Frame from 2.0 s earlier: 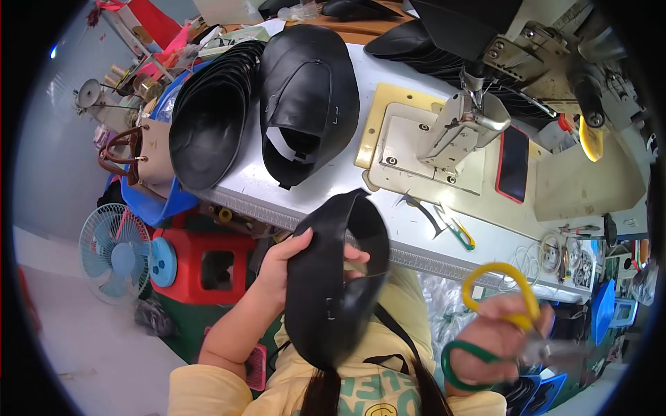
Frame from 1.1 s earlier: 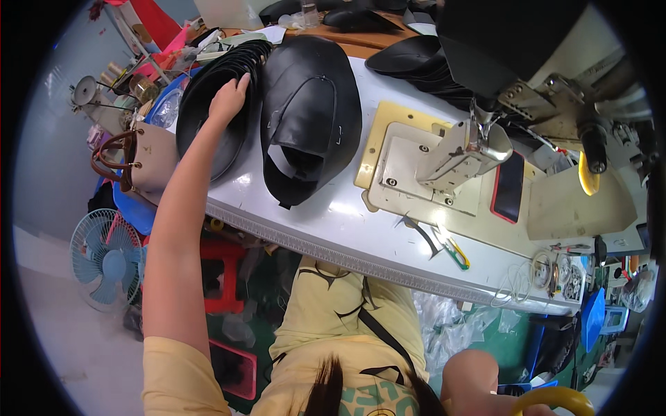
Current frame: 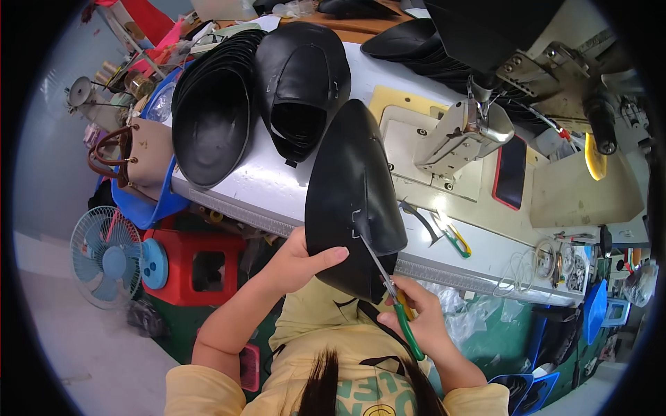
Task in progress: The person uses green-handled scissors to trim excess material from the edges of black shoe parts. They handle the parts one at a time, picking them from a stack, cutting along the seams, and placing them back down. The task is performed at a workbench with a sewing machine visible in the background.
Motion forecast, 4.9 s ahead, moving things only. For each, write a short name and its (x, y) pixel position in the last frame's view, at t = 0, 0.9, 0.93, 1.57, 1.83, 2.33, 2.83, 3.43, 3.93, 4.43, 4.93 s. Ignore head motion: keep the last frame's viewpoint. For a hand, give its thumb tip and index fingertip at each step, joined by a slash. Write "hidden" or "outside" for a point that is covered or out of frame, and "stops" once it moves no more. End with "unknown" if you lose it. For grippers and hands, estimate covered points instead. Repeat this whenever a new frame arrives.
green and yellow handled scissors: (396, 302) (408, 313) (408, 313) (412, 316) (408, 315) (413, 323) (413, 324) (407, 312) (422, 317) (417, 299) (414, 296)
black leather shoe upper: (354, 203) (352, 224) (351, 224) (348, 226) (346, 217) (335, 217) (334, 223) (338, 232) (329, 279) (390, 259) (384, 272)
left hand: (343, 249)/(352, 238) (365, 251)/(368, 240) (364, 252)/(368, 239) (364, 266)/(364, 244) (333, 262)/(342, 230) (345, 266)/(348, 248) (347, 273)/(351, 255) (249, 246)/(247, 222) (337, 286)/(353, 278) (371, 263)/(373, 254) (386, 249)/(381, 245)
right hand: (378, 318)/(386, 282) (390, 333)/(392, 301) (390, 333)/(392, 301) (390, 336)/(399, 300) (390, 340)/(404, 300) (398, 354)/(400, 317) (396, 355)/(398, 317) (397, 333)/(407, 299) (427, 329)/(426, 295) (394, 326)/(409, 266) (391, 321)/(395, 274)

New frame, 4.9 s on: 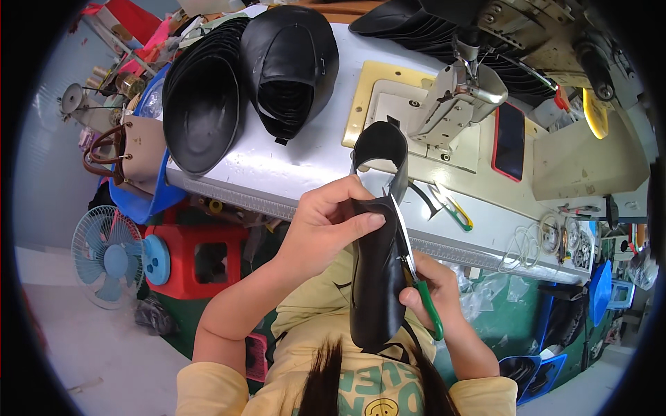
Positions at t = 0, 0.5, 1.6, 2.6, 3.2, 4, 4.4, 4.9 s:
green and yellow handled scissors: (414, 271) (417, 279) (422, 282) (415, 297) (420, 293) (417, 301) stops
black leather shoe upper: (379, 244) (375, 242) (357, 246) (347, 251) (322, 249) (311, 244) (320, 241) (324, 242)
left hand: (379, 219)/(374, 215) (379, 219)/(373, 215) (363, 233)/(356, 223) (343, 231)/(348, 192) (279, 257)/(287, 217) (270, 253)/(276, 213) (280, 255)/(287, 217) (285, 264)/(294, 229)
right hand: (390, 298)/(393, 249) (396, 305)/(398, 249) (396, 315)/(407, 265) (402, 324)/(395, 291) (416, 320)/(395, 280) (405, 331)/(396, 293) (403, 324)/(394, 289) (403, 324)/(396, 290)

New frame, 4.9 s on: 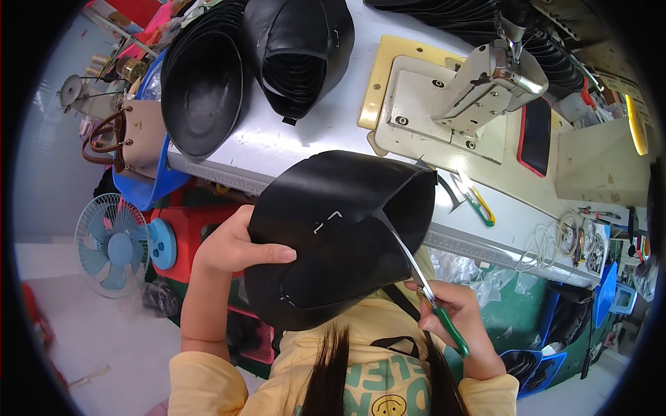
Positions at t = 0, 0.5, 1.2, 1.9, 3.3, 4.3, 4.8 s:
green and yellow handled scissors: (432, 300) (420, 310) (433, 310) (428, 341) (433, 278) (425, 290) (432, 291)
black leather shoe upper: (335, 237) (335, 247) (332, 257) (329, 304) (341, 216) (356, 221) (357, 227)
left hand: (291, 261)/(302, 222) (294, 242)/(329, 216) (341, 248)/(363, 223) (352, 300)/(370, 290) (333, 242)/(343, 183) (360, 246)/(366, 202) (371, 247)/(376, 214)
right hand: (417, 330)/(411, 288) (407, 340)/(403, 298) (418, 346)/(417, 304) (423, 366)/(419, 332) (407, 311)/(428, 254) (399, 321)/(409, 264) (409, 327)/(409, 274)

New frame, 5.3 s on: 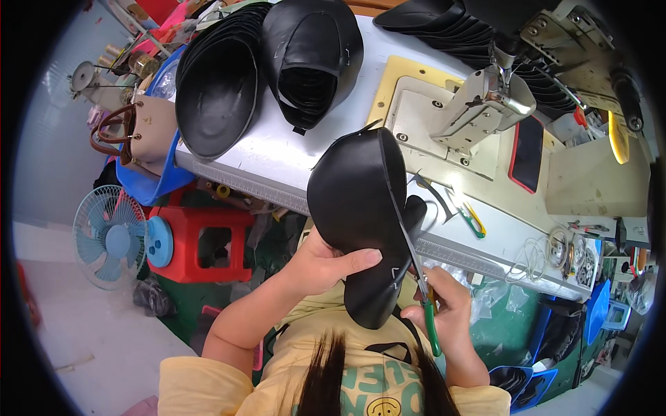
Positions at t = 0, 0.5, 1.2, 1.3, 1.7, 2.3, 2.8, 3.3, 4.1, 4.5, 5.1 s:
green and yellow handled scissors: (424, 287) (427, 286) (469, 279) (453, 286) (486, 273) (448, 274) (410, 269) (410, 267) (422, 284) (424, 287) (426, 295)
black leather shoe upper: (364, 224) (375, 226) (369, 240) (375, 246) (319, 241) (211, 91) (217, 111) stops
black leather shoe upper: (312, 57) (312, 57) (312, 57) (312, 57) (312, 57) (312, 57) (310, 53) (351, 158) (360, 203) (356, 203) (353, 211)
left hand: (374, 260)/(384, 224) (385, 265)/(398, 234) (344, 244)/(370, 219) (351, 251)/(375, 224) (275, 258)/(308, 216) (246, 52)/(236, 51) (288, 82)/(255, 72) (343, 213)/(350, 185) (375, 222)/(376, 196) (376, 244)/(381, 213) (376, 266)/(386, 236)
right hand: (393, 316)/(413, 271) (391, 305)/(422, 260) (428, 290)/(456, 247) (413, 286)/(448, 243) (456, 268)/(471, 243) (425, 285)/(438, 253) (391, 295)/(397, 243) (387, 291)/(403, 247) (399, 304)/(403, 266) (403, 313)/(405, 272) (404, 329)/(405, 282)

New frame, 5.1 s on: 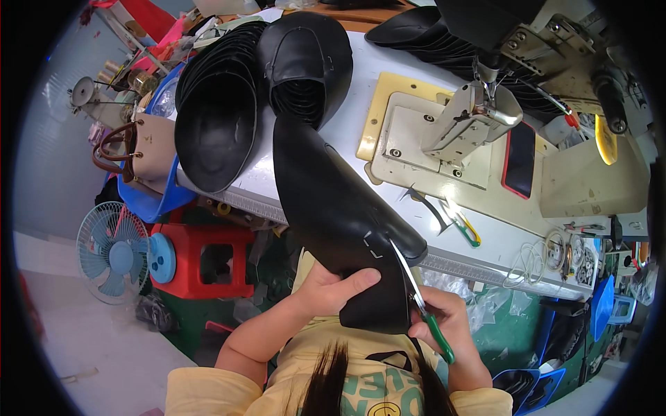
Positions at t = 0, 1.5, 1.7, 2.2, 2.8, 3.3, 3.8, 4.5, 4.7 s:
black leather shoe upper: (349, 227) (384, 247) (378, 257) (362, 265) (354, 267) (350, 265) (333, 247) (326, 258) (325, 256)
left hand: (372, 279)/(381, 250) (370, 276)/(357, 261) (384, 263)/(370, 255) (389, 251)/(369, 245) (374, 258)/(359, 245) (360, 253)/(367, 212) (290, 262)/(299, 224) (281, 268)/(291, 219) (277, 267)/(288, 217)
right hand: (401, 338)/(401, 293) (392, 325)/(404, 263) (395, 331)/(395, 270) (396, 327)/(400, 271) (395, 327)/(409, 275) (401, 333)/(406, 286) (417, 332)/(409, 289) (422, 343)/(399, 303) (422, 343)/(402, 304)

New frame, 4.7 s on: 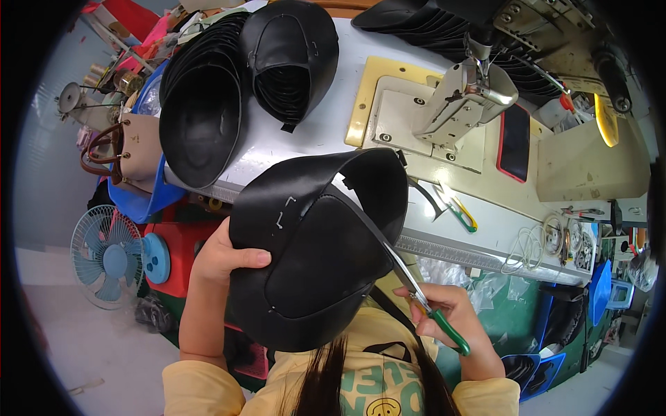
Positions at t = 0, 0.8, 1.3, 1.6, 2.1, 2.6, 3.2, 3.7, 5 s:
green and yellow handled scissors: (426, 303) (421, 309) (420, 310) (419, 309) (419, 308) (419, 309) (417, 316) (418, 327) (410, 347)
black leather shoe upper: (315, 248) (312, 249) (317, 247) (320, 247) (327, 250) (334, 253) (320, 260) (315, 284) (321, 319)
left hand: (266, 262)/(277, 209) (265, 268)/(276, 217) (272, 271)/(285, 220) (274, 275)/(288, 226) (280, 280)/(296, 232) (282, 293)/(304, 246) (306, 249)/(333, 227) (320, 278)/(348, 257) (348, 312)/(364, 307)
right hand: (421, 335)/(399, 294) (405, 341)/(398, 300) (402, 339)/(395, 297) (400, 336)/(395, 297) (400, 336)/(393, 298) (401, 340)/(396, 303) (404, 350)/(405, 313) (413, 359)/(407, 321) (410, 370)/(406, 341)

